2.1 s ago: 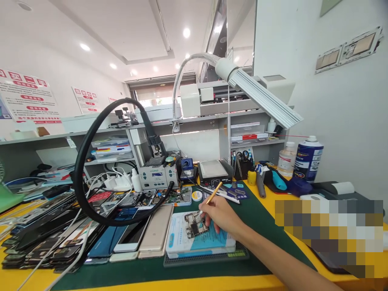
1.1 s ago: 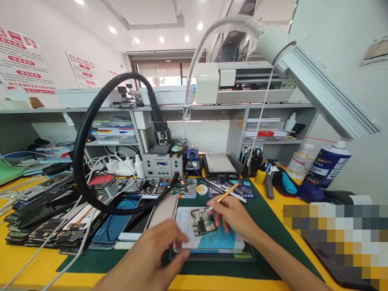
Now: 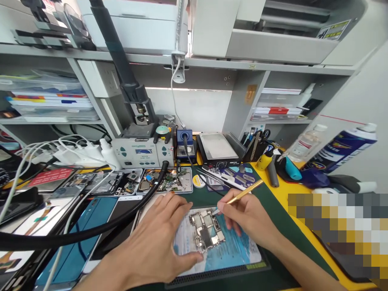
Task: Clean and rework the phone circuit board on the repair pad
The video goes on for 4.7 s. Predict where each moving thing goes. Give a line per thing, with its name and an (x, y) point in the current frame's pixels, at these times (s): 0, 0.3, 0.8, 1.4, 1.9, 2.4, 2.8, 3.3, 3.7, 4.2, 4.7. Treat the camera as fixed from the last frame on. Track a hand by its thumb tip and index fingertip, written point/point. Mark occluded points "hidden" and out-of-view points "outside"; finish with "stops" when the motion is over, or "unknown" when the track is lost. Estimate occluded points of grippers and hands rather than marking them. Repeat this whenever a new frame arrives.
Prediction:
gold-handled precision knife: (240, 196) (240, 197) (240, 200) (244, 200) (240, 208) (240, 211) (244, 206) (298, 174) (266, 174) (265, 176) (255, 184)
left hand: (196, 257)/(194, 208) (198, 247)/(197, 218) (197, 245)/(201, 213) (195, 245)/(201, 213) (195, 246)/(200, 212) (195, 246)/(202, 214) (197, 248)/(201, 214) (197, 246)/(199, 215) (195, 241)/(201, 216) (196, 244)/(200, 215) (196, 247)/(199, 216)
right hand: (216, 204)/(222, 212) (213, 207)/(220, 215) (214, 207)/(219, 214) (217, 206)/(221, 215) (215, 216)/(220, 226) (213, 220)/(216, 229) (214, 217)/(220, 226) (266, 171)/(263, 185) (246, 179)/(248, 187) (251, 170)/(249, 187) (246, 173)/(245, 192)

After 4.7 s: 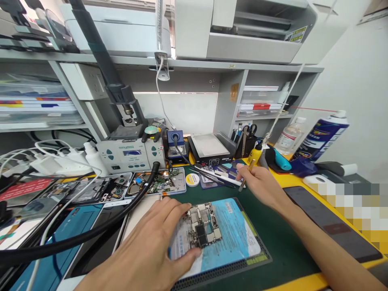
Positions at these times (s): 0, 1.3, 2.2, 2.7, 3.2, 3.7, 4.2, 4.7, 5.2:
gold-handled precision knife: (247, 174) (253, 172) (250, 172) (250, 176) (240, 192) (230, 195) (238, 194) (247, 193) (247, 193)
silver metal tweezers: (208, 175) (208, 175) (208, 175) (208, 175) (208, 175) (208, 175) (209, 176) (208, 175) (216, 167)
left hand: (190, 245)/(192, 210) (194, 248)/(190, 219) (193, 246)/(191, 218) (190, 243)/(190, 217) (193, 245)/(191, 219) (195, 249)/(190, 222) (194, 250)/(190, 223) stops
right hand: (237, 163)/(239, 183) (238, 167)/(240, 185) (239, 168)/(246, 182) (249, 164)/(253, 176) (251, 198)/(257, 200) (229, 186)/(229, 194) (219, 184)/(224, 185) (216, 184)/(217, 180) (223, 159)/(225, 168)

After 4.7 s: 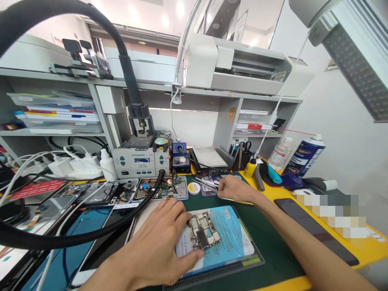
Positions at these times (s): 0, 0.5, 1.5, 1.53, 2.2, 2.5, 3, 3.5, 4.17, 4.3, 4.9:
silver metal tweezers: (208, 184) (216, 176) (219, 186) (219, 186) (221, 193) (221, 197) (222, 197) (228, 199) (232, 198) (234, 200) (235, 204)
phone circuit board: (203, 231) (204, 230) (205, 229) (205, 228) (206, 229) (205, 229) (206, 228) (205, 229) (205, 227) (205, 227) (204, 221)
left hand: (198, 250)/(193, 227) (197, 249)/(194, 225) (196, 246)/(198, 214) (196, 246)/(198, 214) (194, 249)/(198, 214) (193, 250)/(198, 216) (195, 246)/(199, 215) (194, 247)/(198, 215) (196, 245)/(198, 213) (195, 244)/(197, 214) (196, 233)/(197, 218)
right hand: (215, 193)/(216, 189) (223, 169)/(224, 177) (217, 195)/(224, 203) (217, 196)/(224, 203) (214, 201)/(210, 204) (214, 200)/(205, 197) (213, 199)/(210, 205) (214, 198)/(207, 197) (215, 211)/(213, 210) (214, 213)/(212, 212) (213, 211)/(212, 214)

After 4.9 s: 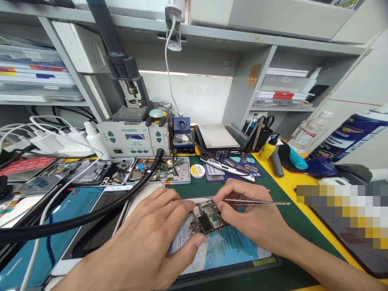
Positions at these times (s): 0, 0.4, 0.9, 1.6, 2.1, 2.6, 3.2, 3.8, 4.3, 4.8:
silver metal tweezers: (255, 202) (255, 202) (255, 213) (258, 218) (261, 218) (261, 196) (256, 192) (244, 187) (257, 202) (255, 205)
left hand: (197, 232)/(199, 212) (196, 231)/(200, 210) (197, 229)/(201, 210) (200, 231)/(199, 213) (198, 229)/(199, 209) (199, 239)/(198, 212) (199, 244)/(201, 211) (197, 242)/(200, 210) (197, 241)/(200, 209) (194, 239)/(201, 205)
right hand: (221, 205)/(219, 208) (221, 205)/(217, 209) (221, 207)/(213, 212) (222, 209)/(208, 216) (222, 207)/(210, 211) (224, 193)/(219, 199) (220, 192)/(219, 197) (217, 200)/(225, 206) (221, 211)/(233, 225) (224, 223)/(234, 233)

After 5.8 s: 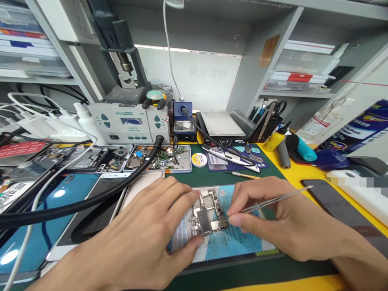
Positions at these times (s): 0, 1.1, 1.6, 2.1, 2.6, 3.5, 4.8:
silver metal tweezers: (267, 203) (263, 201) (263, 200) (263, 199) (262, 200) (266, 206) (275, 202)

